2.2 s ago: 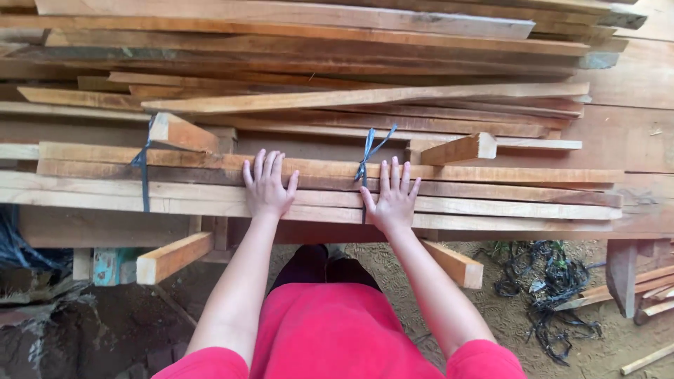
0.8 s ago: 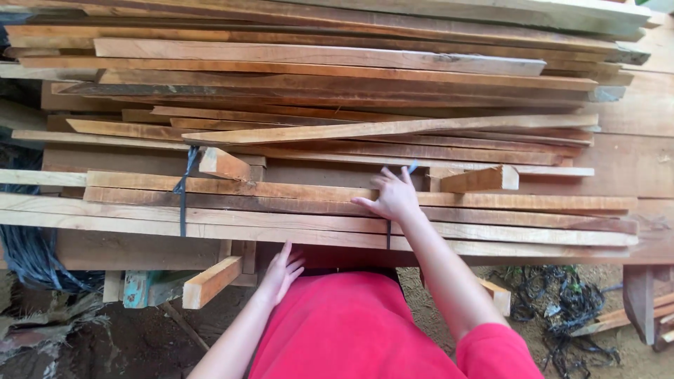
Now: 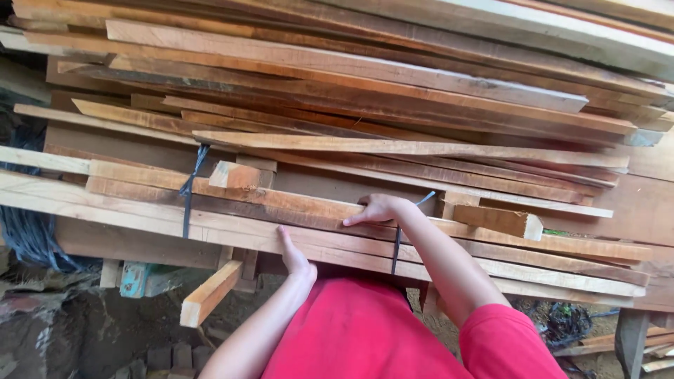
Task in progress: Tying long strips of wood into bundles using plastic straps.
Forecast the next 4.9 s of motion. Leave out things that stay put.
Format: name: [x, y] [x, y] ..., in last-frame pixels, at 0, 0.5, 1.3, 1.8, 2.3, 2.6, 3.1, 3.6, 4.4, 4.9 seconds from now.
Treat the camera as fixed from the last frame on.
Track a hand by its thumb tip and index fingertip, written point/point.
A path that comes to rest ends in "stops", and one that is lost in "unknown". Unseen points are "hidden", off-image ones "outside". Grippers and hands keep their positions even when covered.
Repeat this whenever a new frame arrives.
bundle of wood strips tied with plastic straps: [337, 231] [329, 242] [327, 258] [334, 248] [334, 252] [337, 252] [334, 248] [330, 259] [334, 253] [324, 241]
left hand: [279, 222]/[286, 231] [273, 248]/[285, 252] [272, 270]/[293, 259] [249, 254]/[280, 244] [244, 248]/[277, 238] [234, 242]/[264, 234] [240, 230]/[270, 223] [237, 229]/[267, 221] [247, 251]/[279, 242] [235, 254]/[267, 247]
right hand: [344, 224]/[360, 213] [341, 258]/[363, 225] [337, 291]/[358, 257] [345, 281]/[355, 241] [346, 284]/[353, 247] [346, 285]/[353, 246] [333, 281]/[346, 242] [334, 292]/[343, 253] [340, 281]/[348, 242] [325, 242]/[343, 221]

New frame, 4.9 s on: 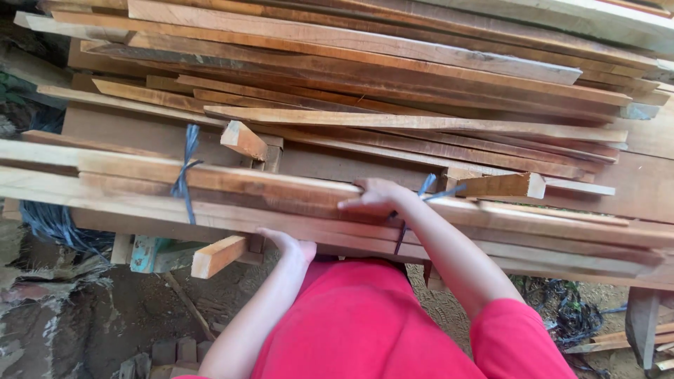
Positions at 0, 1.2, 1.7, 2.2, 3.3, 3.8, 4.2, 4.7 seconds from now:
left hand: [253, 223]/[281, 222] [273, 202]/[291, 204] [279, 197]/[298, 205] [276, 202]/[292, 207] [273, 199]/[284, 204] [270, 201]/[280, 205] [259, 209]/[272, 214] [261, 207]/[271, 213]
right hand: [339, 211]/[355, 195] [370, 241]/[378, 208] [369, 244]/[377, 197] [373, 244]/[400, 195] [402, 185]/[427, 163] [395, 205]/[417, 199] [390, 207]/[399, 203] [390, 204]/[397, 199]

